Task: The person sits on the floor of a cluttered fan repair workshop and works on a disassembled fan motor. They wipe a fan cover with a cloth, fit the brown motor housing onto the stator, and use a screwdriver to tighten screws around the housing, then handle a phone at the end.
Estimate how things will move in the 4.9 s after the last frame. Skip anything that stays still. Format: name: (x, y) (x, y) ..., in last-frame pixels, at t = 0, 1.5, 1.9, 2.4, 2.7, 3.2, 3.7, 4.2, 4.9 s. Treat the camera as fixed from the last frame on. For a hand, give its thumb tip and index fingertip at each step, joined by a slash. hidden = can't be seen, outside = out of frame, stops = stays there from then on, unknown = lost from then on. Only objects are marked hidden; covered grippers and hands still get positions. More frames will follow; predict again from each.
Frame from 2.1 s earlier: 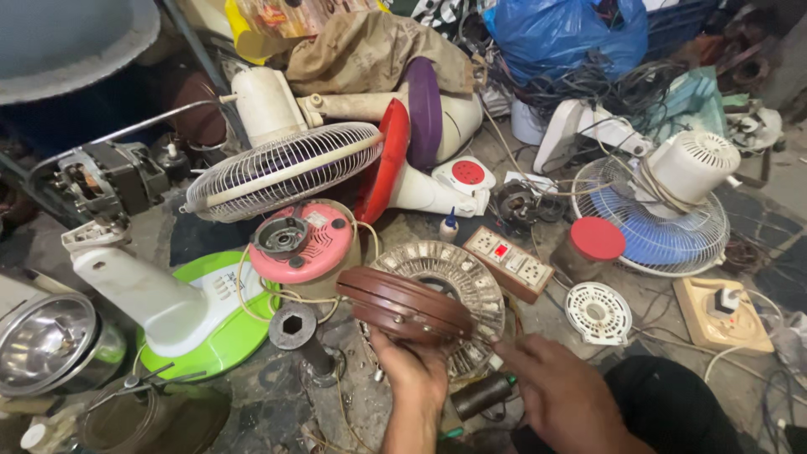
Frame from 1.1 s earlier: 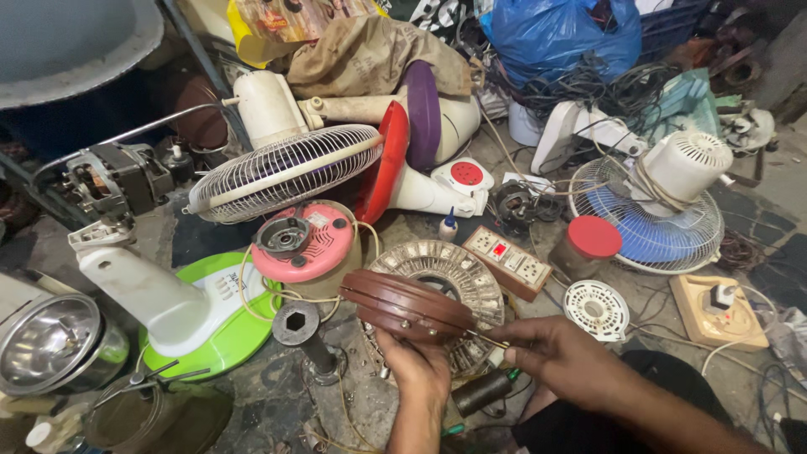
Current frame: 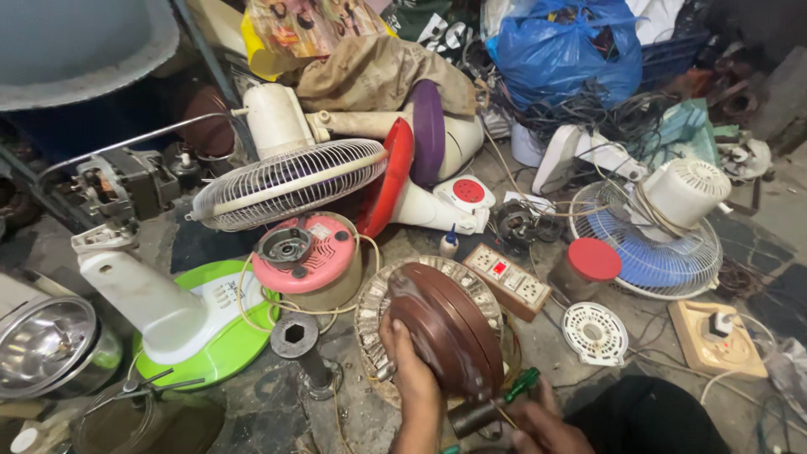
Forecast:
brown fan motor housing: (444, 330) (484, 365) (463, 355) (462, 342) (463, 344) (404, 324) (407, 319) (414, 321) (427, 325)
small yellow-handled screwdriver: (509, 421) (537, 314) (575, 283) (530, 414) (532, 421) (484, 381) (482, 394) stops
left hand: (395, 325)/(394, 305) (455, 345)/(438, 308) (420, 330)/(422, 306) (409, 331)/(449, 318) (409, 324)/(423, 309) (360, 325)/(394, 303) (364, 328)/(397, 305) (367, 330)/(400, 305) (375, 328)/(382, 311)
right hand: (518, 430)/(510, 410) (543, 325)/(521, 314) (533, 302)/(521, 262) (511, 370)/(476, 320) (513, 370)/(482, 327) (513, 415)/(501, 368) (490, 413)/(479, 375) (498, 409)/(484, 385) (502, 405)/(486, 387)

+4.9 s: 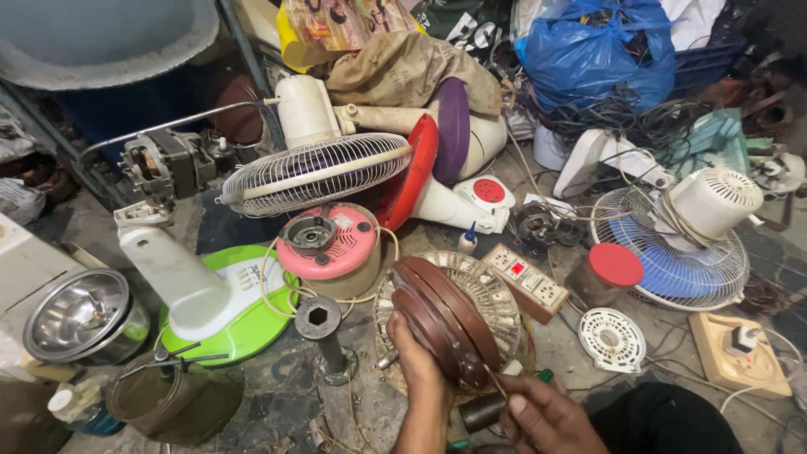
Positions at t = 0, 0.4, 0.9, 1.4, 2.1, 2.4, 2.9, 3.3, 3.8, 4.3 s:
brown fan motor housing: (444, 320) (445, 320) (479, 329) (483, 319) (448, 321) (447, 320) (439, 313) stops
small yellow-handled screwdriver: (499, 387) (517, 405) (543, 433) (524, 424) (597, 385) (536, 366) hidden hidden hidden hidden
green-handled screwdriver with yellow sleeve: (542, 377) (542, 377) (542, 377) (542, 377) (542, 377) (542, 377) (542, 377) (542, 377) (524, 378) (630, 379)
left hand: (393, 318)/(400, 303) (396, 313)/(430, 296) (423, 316)/(471, 308) (428, 296)/(438, 288) (461, 291)/(409, 275) (443, 339)/(399, 291) outside outside outside (517, 415)/(510, 394)
right hand: (516, 404)/(500, 385) (539, 418)/(541, 363) (527, 394)/(506, 329) (530, 378)/(501, 355) (575, 345)/(566, 332) (541, 375)/(531, 359) (567, 361)/(559, 344) (625, 331)/(611, 312) (548, 385)/(539, 378) (634, 401)/(604, 370)

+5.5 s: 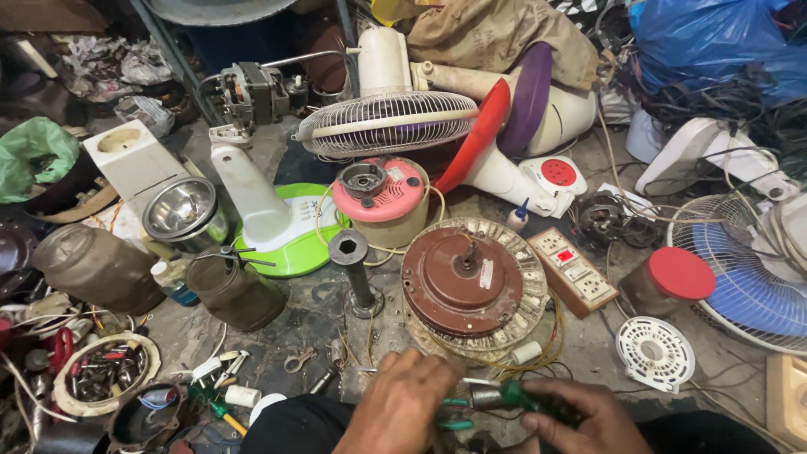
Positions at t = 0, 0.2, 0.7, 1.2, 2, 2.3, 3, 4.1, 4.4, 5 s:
green-handled screwdriver with yellow sleeve: (517, 395) (521, 394) (499, 409) (496, 414) (493, 414) (387, 315) (377, 305) (372, 313) (322, 297) (384, 299)
left hand: (432, 405)/(459, 370) (430, 401)/(457, 372) (428, 420)/(462, 402) (430, 362)/(423, 333) (455, 359)/(470, 363) (396, 333)/(399, 323) (375, 311)/(380, 301) (365, 317)/(377, 299) (373, 308)/(372, 308) (381, 308)/(388, 294)
right hand: (531, 425)/(522, 388) (535, 422)/(523, 386) (520, 436)/(511, 402) (503, 442)/(507, 419) (489, 426)/(500, 409) (532, 375)/(526, 367) (546, 296)/(540, 281) (528, 287)/(514, 274) (541, 300)/(542, 303) (540, 304)/(530, 288)

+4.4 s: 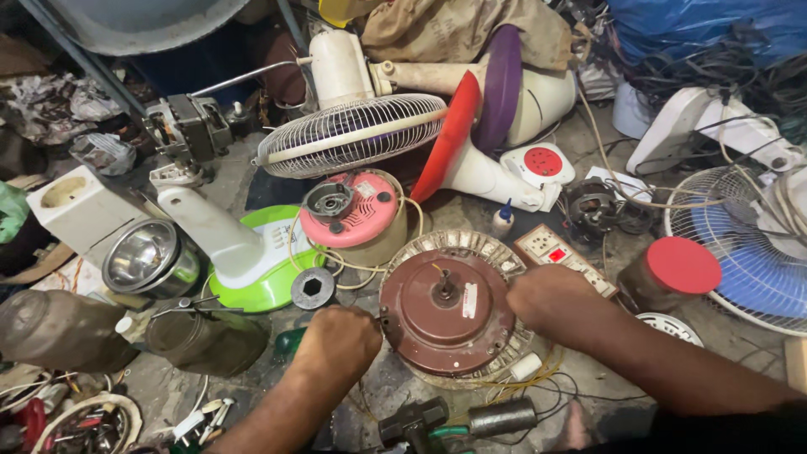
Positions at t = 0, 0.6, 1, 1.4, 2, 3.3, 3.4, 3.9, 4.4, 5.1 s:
brown fan motor housing: (446, 309) (449, 308) (448, 308) (457, 317) (458, 313) stops
small yellow-handled screwdriver: (516, 296) (518, 300) (517, 295) (525, 300) (535, 306) (560, 326) stops
green-handled screwdriver with yellow sleeve: (295, 340) (364, 333) (273, 357) (289, 335) (377, 406) (400, 339) (401, 337) (400, 339) (402, 339) hidden
left hand: (355, 342)/(354, 341) (363, 341)/(370, 323) (356, 345)/(368, 336) (364, 339)/(366, 338) (403, 316)/(398, 310) (409, 323)/(405, 295) (410, 324)/(403, 294) (410, 325)/(402, 293) (412, 326)/(403, 295) (423, 320)/(400, 296)
right hand: (535, 310)/(537, 313) (535, 314)/(523, 296) (518, 295)/(519, 307) (533, 322)/(528, 325) (528, 321)/(528, 295) (532, 337)/(544, 314) stops

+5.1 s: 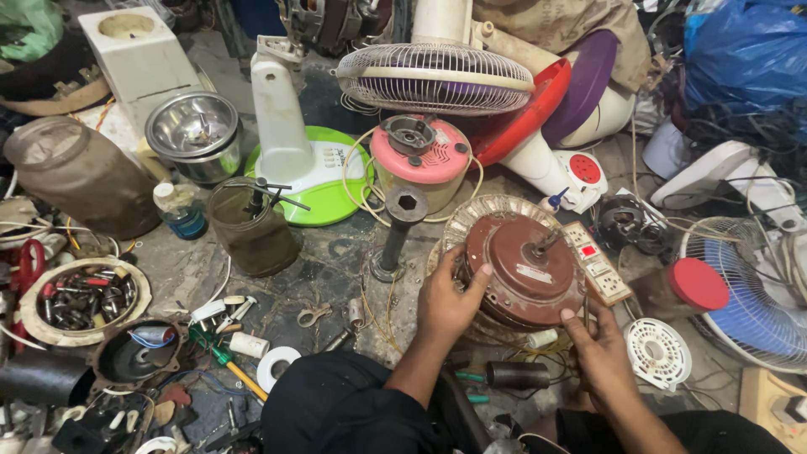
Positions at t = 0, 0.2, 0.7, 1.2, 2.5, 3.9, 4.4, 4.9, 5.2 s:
brown fan motor housing: (525, 269) (523, 270) (462, 268) (433, 261) (471, 266) (483, 271) (503, 275) (514, 277) (515, 280)
small yellow-handled screwdriver: (586, 313) (583, 314) (529, 399) hidden (507, 407) stops
green-handled screwdriver with yellow sleeve: hidden hidden hidden (399, 317) (415, 335) (418, 346) (433, 347) hidden hidden
left hand: (486, 268)/(459, 244) (480, 254)/(457, 231) (414, 277)/(419, 259) (399, 245)/(397, 232) (426, 261)/(424, 240) (434, 266)/(424, 251) (450, 262)/(441, 242) (456, 265)/(445, 244) (457, 272)/(445, 249)
right hand: (565, 315)/(574, 301) (560, 315)/(571, 301) (514, 376)/(531, 361) (526, 418)/(533, 388) outside unknown

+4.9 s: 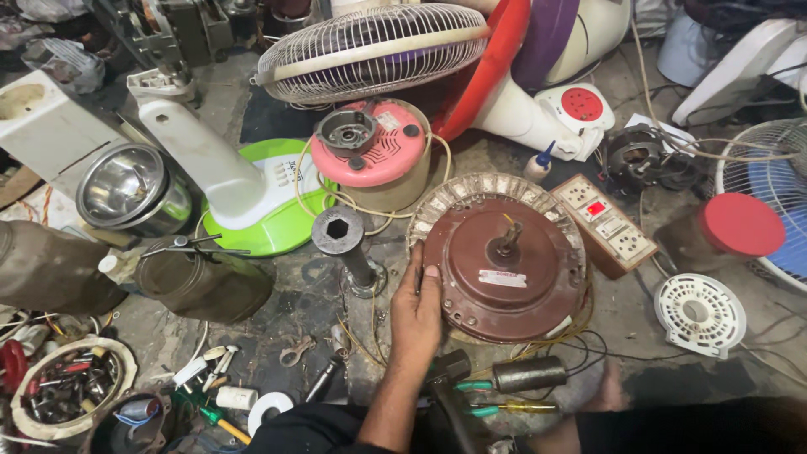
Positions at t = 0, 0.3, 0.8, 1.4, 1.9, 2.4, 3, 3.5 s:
brown fan motor housing: (503, 267) (503, 270) (498, 288) (500, 285) (498, 287) (494, 286) (490, 287) (470, 274)
left hand: (431, 269)/(419, 244) (433, 278)/(420, 250) (429, 296)/(415, 263) (429, 293)/(416, 261) (431, 295)/(416, 259) (426, 293)/(413, 260) (423, 293)/(410, 262) (411, 279)/(392, 248)

